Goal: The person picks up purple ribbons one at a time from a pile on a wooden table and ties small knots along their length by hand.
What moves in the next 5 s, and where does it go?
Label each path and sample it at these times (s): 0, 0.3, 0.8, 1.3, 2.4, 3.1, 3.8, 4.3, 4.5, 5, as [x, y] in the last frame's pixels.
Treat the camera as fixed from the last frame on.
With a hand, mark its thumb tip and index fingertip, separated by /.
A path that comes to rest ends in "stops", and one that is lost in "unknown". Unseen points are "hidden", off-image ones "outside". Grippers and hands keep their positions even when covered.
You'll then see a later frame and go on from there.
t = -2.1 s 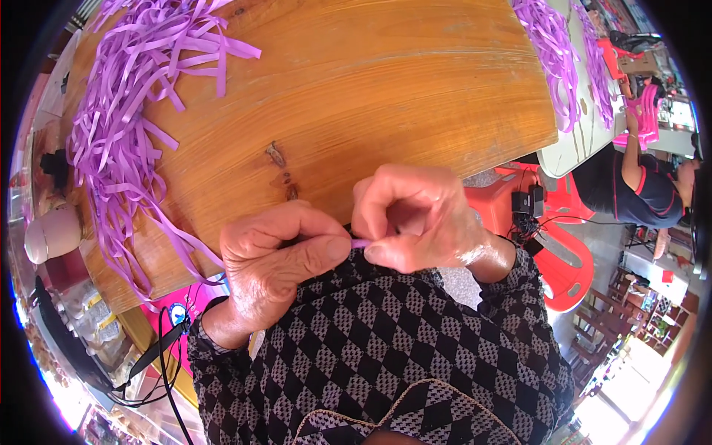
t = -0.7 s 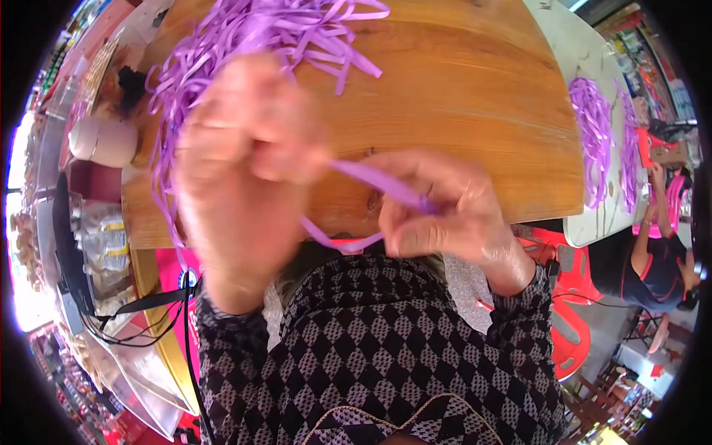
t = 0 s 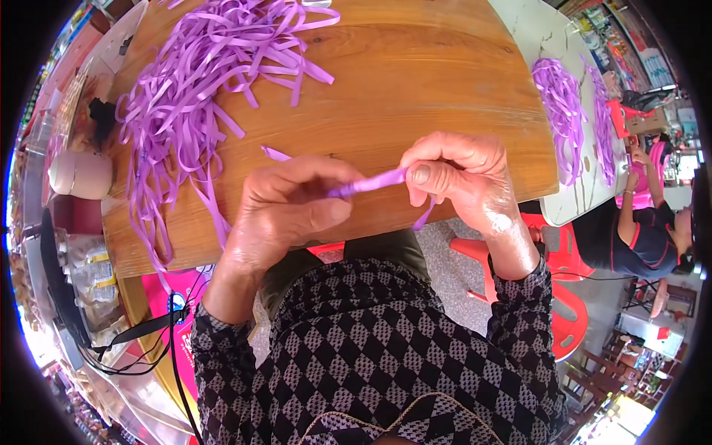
purple ribbon: [373, 182] [360, 189] [364, 167] [370, 149] [355, 135] [335, 150] [363, 142] [418, 190] [389, 140] [337, 125]
left hand: [351, 211]/[354, 179] [349, 197]/[344, 181] [312, 186]/[314, 189] [188, 188]/[189, 190] [138, 189]/[141, 188] [141, 182]/[146, 189] [468, 181]/[473, 145] [364, 210]/[355, 206] [228, 178]/[224, 172] [121, 163]/[119, 151]
right hand: [408, 170]/[405, 169] [371, 196]/[356, 163] [403, 174]/[398, 161] [496, 147]/[494, 139] [562, 135]/[556, 125] [570, 147]/[568, 137] [501, 129]/[494, 99] [576, 139]/[564, 117] [575, 135]/[568, 119] [580, 153]/[574, 140]

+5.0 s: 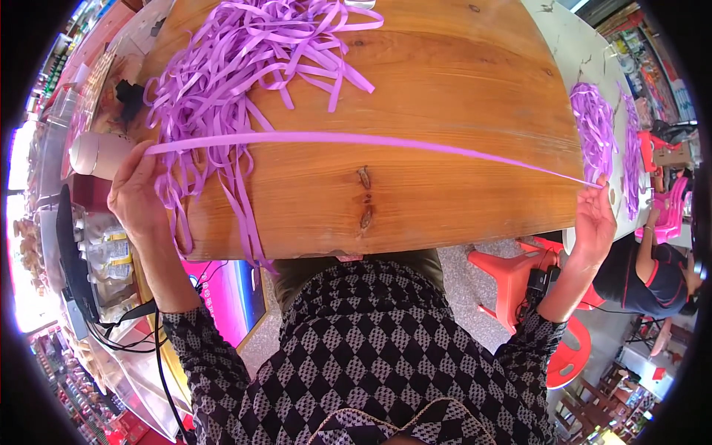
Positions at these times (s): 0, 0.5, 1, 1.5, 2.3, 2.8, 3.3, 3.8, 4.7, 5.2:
purple ribbon: [373, 140] [350, 164] [395, 186] [406, 182] [380, 182] [382, 191] [390, 266] [405, 254] [393, 226] [389, 222]
left hand: [146, 152]/[145, 138] [129, 154]/[134, 145] [344, 180]/[350, 170] [365, 203]/[371, 199] [372, 220]/[370, 209] [375, 221]/[373, 212] [373, 224]/[371, 213] [373, 232]/[378, 213] [373, 236]/[377, 217] [376, 229]/[378, 216]
right hand: [606, 188]/[602, 173] [589, 212]/[589, 192] [430, 200]/[426, 175] [416, 212]/[411, 206] [407, 221]/[409, 216] [411, 220]/[412, 218] [403, 230]/[406, 226] [409, 234]/[407, 235] [405, 235]/[405, 237] [392, 229]/[395, 231]

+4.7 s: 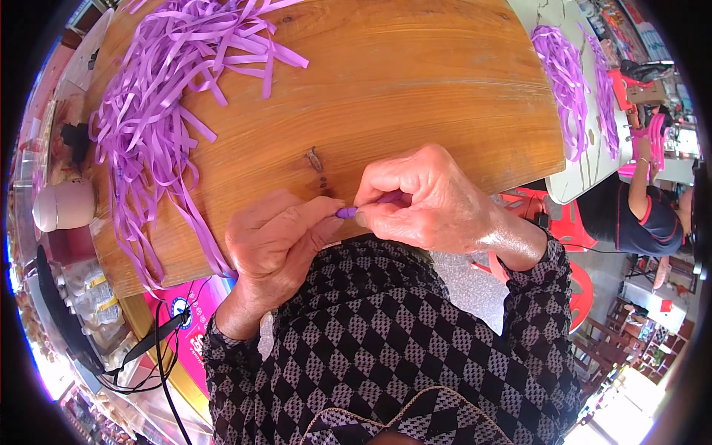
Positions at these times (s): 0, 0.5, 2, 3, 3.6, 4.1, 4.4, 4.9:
purple ribbon: [348, 211] [344, 208] [330, 207] [339, 184] [470, 28] [474, 19] stops
purple ribbon: hidden hidden hidden hidden hidden [271, 67] [279, 69] [362, 151]
left hand: [334, 224]/[334, 202] [336, 215]/[335, 201] [329, 210]/[317, 199] [341, 203]/[333, 164] [269, 91]/[251, 81] [396, 197]/[381, 193] [288, 129]/[278, 128] [322, 175]/[327, 163]
right hand: [369, 216]/[370, 218] [353, 212]/[357, 213] [344, 205]/[343, 215] [381, 175]/[379, 188] outside [316, 123]/[329, 132] [302, 95]/[314, 92] [462, 148]/[462, 150]

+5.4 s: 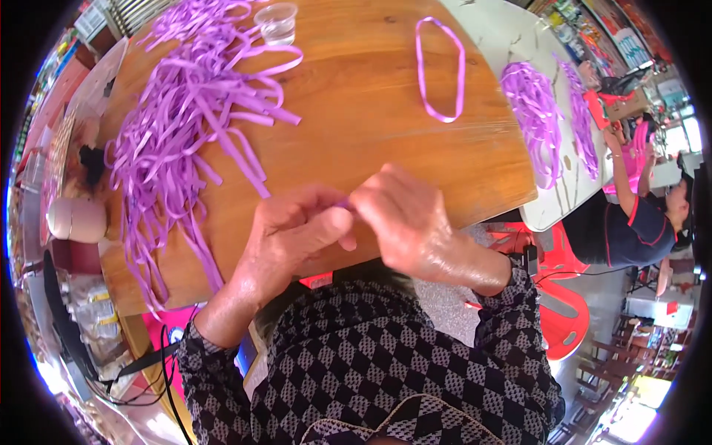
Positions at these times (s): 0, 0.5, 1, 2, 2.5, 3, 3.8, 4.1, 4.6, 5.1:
purple ribbon: [346, 205] [311, 216] [316, 229] [317, 232] [308, 245] [327, 236] [333, 237] [334, 236] stops
left hand: [345, 216]/[347, 212] [322, 227]/[324, 217] [305, 224]/[310, 224] [307, 246]/[304, 230] [292, 238]/[291, 209] [327, 244]/[325, 240] [334, 249]/[334, 244] stops
right hand: [367, 220]/[358, 210] [330, 204]/[330, 206] [328, 231]/[328, 207] [339, 237]/[351, 228] [338, 246]/[348, 242] [346, 234]/[352, 233] [339, 248]/[351, 230] [342, 248]/[350, 234] [342, 260]/[332, 227] [347, 243]/[349, 231]

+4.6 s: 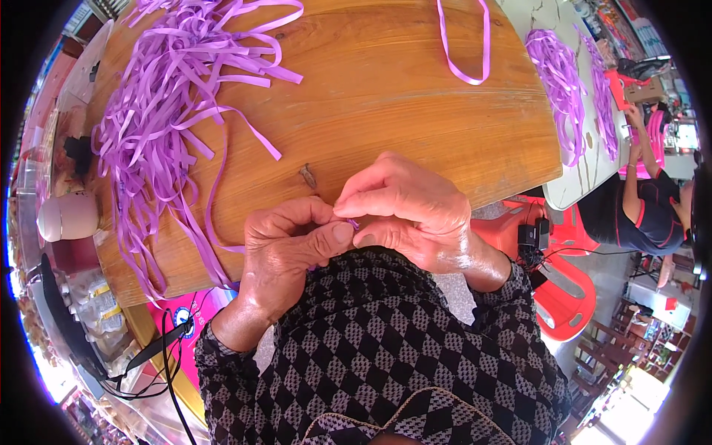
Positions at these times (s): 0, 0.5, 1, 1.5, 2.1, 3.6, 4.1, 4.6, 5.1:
purple ribbon: [353, 225] [353, 218] [357, 222] [355, 216] [362, 222] [361, 261] [350, 256] [352, 300] [224, 294]
left hand: [348, 225]/[347, 223] [351, 228]/[347, 224] [355, 233]/[353, 225] [343, 218]/[343, 216] [350, 217]/[350, 220] [353, 259]/[344, 254] [351, 255]/[343, 251] [343, 300]/[337, 296] [59, 286]/[79, 288]
right hand: [357, 245]/[346, 208] [363, 224]/[366, 211] [370, 218]/[371, 218] [371, 218]/[368, 210] [357, 231]/[367, 205] [373, 253]/[374, 249] [358, 265]/[364, 253] [368, 304]/[375, 294] [330, 292]/[297, 271]

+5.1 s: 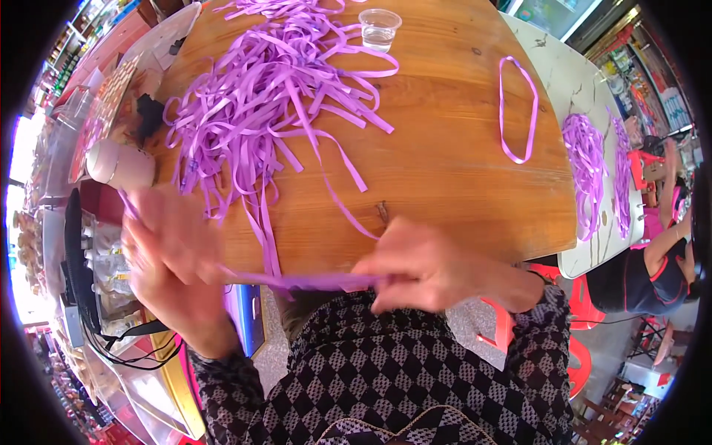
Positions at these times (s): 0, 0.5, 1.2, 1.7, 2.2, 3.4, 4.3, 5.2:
purple ribbon: [518, 110] [518, 110] [518, 110] [518, 110] [531, 176] [530, 157] stops
purple ribbon: [317, 281] [377, 188] [397, 203] [396, 222] [385, 220] [407, 222] [411, 240] [415, 256]
left hand: [133, 217]/[155, 230] [159, 143]/[148, 130] [391, 213]/[406, 198] [412, 234]/[410, 226] [394, 219]/[393, 218] [408, 225]/[412, 199] [409, 240]/[410, 244] [406, 245]/[406, 263]
right hand: [388, 306]/[364, 283] [473, 203]/[473, 200] [425, 255]/[422, 246] [415, 224]/[414, 218] [515, 160]/[518, 161] [423, 214]/[416, 217] [420, 241]/[423, 228] [416, 248]/[414, 237]

